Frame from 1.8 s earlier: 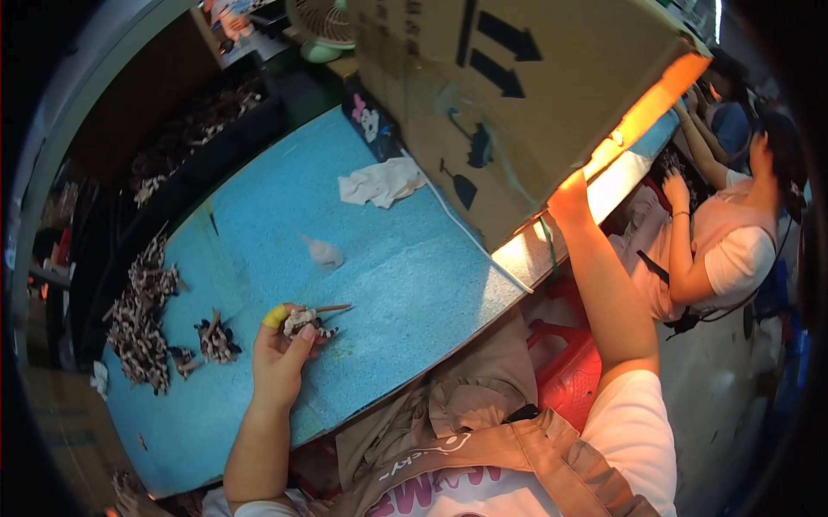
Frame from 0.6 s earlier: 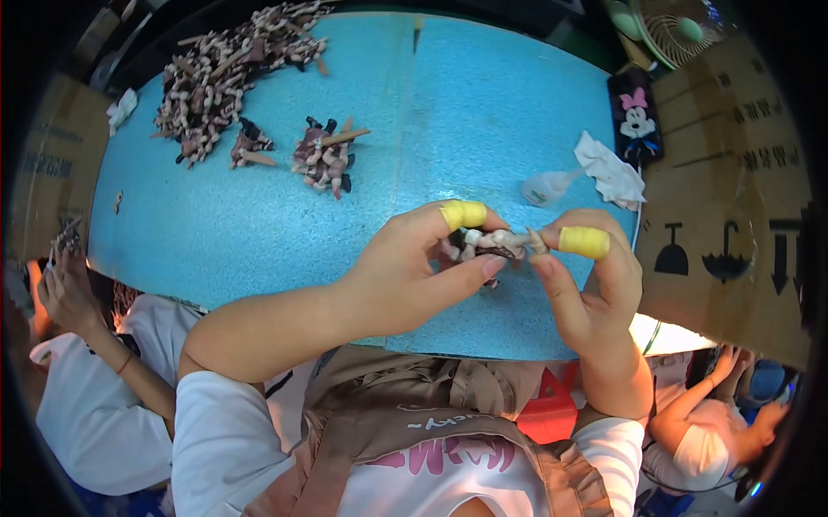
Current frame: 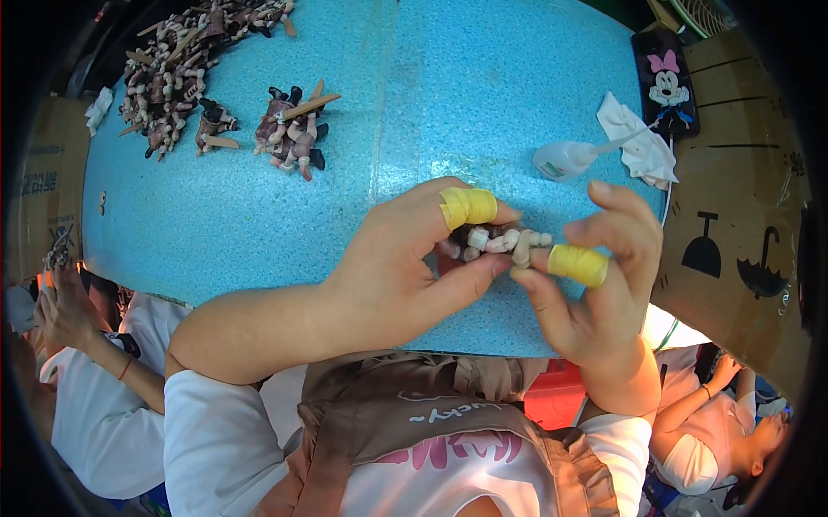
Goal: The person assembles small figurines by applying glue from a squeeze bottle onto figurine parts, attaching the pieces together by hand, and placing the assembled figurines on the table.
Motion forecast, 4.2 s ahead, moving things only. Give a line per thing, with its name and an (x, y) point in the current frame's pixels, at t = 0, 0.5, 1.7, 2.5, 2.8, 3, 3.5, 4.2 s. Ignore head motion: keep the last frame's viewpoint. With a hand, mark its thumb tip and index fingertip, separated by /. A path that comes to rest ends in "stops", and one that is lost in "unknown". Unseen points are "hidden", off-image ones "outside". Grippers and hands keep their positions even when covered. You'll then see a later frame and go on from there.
brown and cream figurine: (492, 242) (494, 251) (500, 249) (495, 249) (481, 246) (478, 242) (470, 182) hidden
small beige figurine part: (523, 249) (505, 267) (502, 208) (477, 240) (468, 248) (467, 247) hidden hidden
left hand: (484, 268)/(509, 217) (481, 284)/(512, 228) (488, 300)/(488, 188) (480, 260)/(476, 131) (479, 266)/(480, 136) (476, 263)/(473, 134) (483, 175)/(459, 106) (289, 170)/(325, 137)
right hand: (524, 269)/(557, 248) (519, 274)/(531, 242) (498, 303)/(530, 204) (494, 268)/(518, 227) (491, 271)/(507, 234) (492, 268)/(507, 234) (597, 173)/(654, 126) (539, 166)/(548, 145)

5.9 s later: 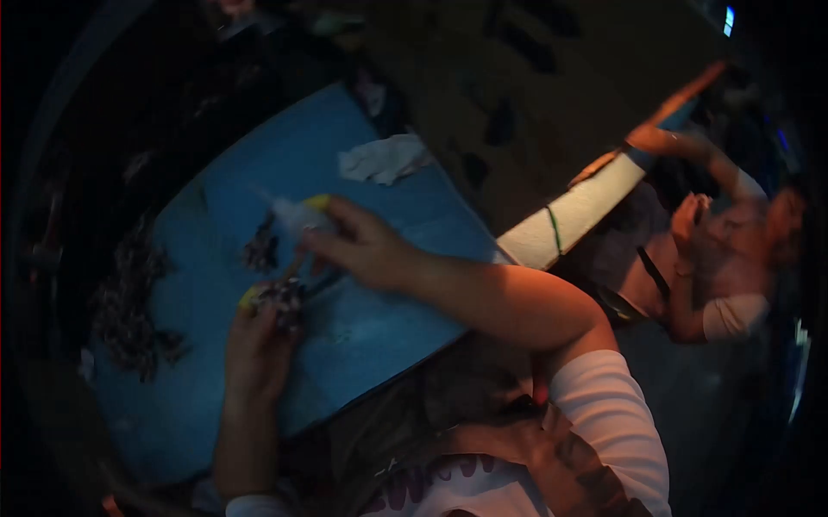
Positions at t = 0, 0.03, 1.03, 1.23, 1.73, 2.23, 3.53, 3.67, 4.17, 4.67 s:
brown and cream figurine: (281, 300) (279, 299) (260, 323) (259, 322) (256, 323) (256, 325) (252, 322) (250, 325) (278, 325) (291, 323)
translucent glue squeeze bottle: (300, 217) (300, 216) (337, 362) (334, 363) (334, 363) (327, 360) (330, 353) (326, 357) (303, 221) (312, 224)
left hand: (266, 304)/(272, 285) (264, 307)/(268, 287) (286, 329)/(265, 301) (288, 327)/(264, 300) (286, 329)/(262, 302) (286, 329)/(261, 305) (278, 327)/(256, 293) (275, 329)/(254, 295) (282, 333)/(265, 303) (288, 327)/(282, 300)
right hand: (305, 239)/(294, 223) (305, 236)/(294, 219) (358, 400)/(357, 387) (356, 399)/(352, 392) (360, 403)/(343, 398) (351, 399)/(341, 387) (351, 380)/(341, 377) (349, 379)/(338, 376) (308, 237)/(307, 210) (531, 196)/(542, 179)

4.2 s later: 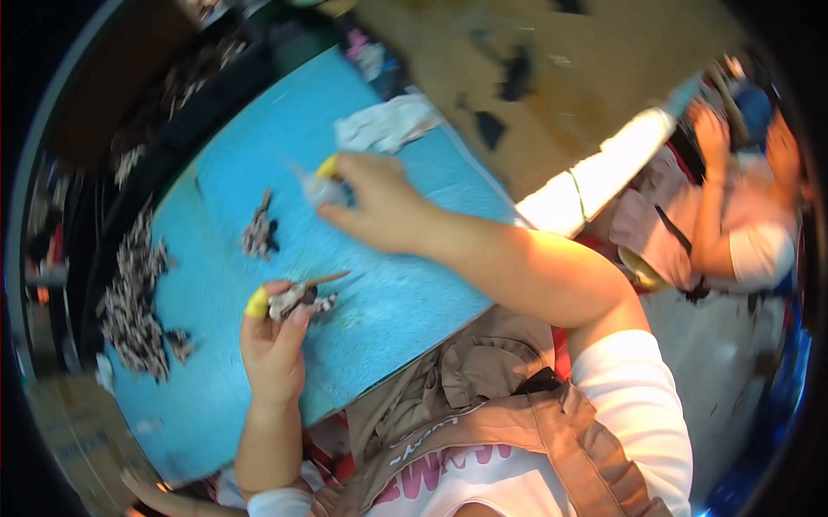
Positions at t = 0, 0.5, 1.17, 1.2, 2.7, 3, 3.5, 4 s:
brown and cream figurine: (298, 302) (310, 298) (324, 305) (320, 307) (314, 304) (320, 303) (323, 307) (314, 303)
small beige figurine part: hidden (572, 140) (441, 270) (411, 271) (324, 311) (329, 312) (329, 314) (319, 302)
left hand: (302, 310)/(283, 279) (309, 303)/(302, 274) (329, 321)/(319, 281) (332, 323)/(319, 281) (323, 324)/(306, 283) (326, 324)/(307, 282) (325, 327)/(314, 288) (315, 319)/(307, 286)
right hand: (329, 206)/(327, 177) (572, 164)/(585, 147) (460, 272)/(463, 258) (428, 277)/(424, 262) (348, 300)/(329, 287) (352, 300)/(338, 286) (350, 305)/(330, 283) (347, 308)/(318, 289)

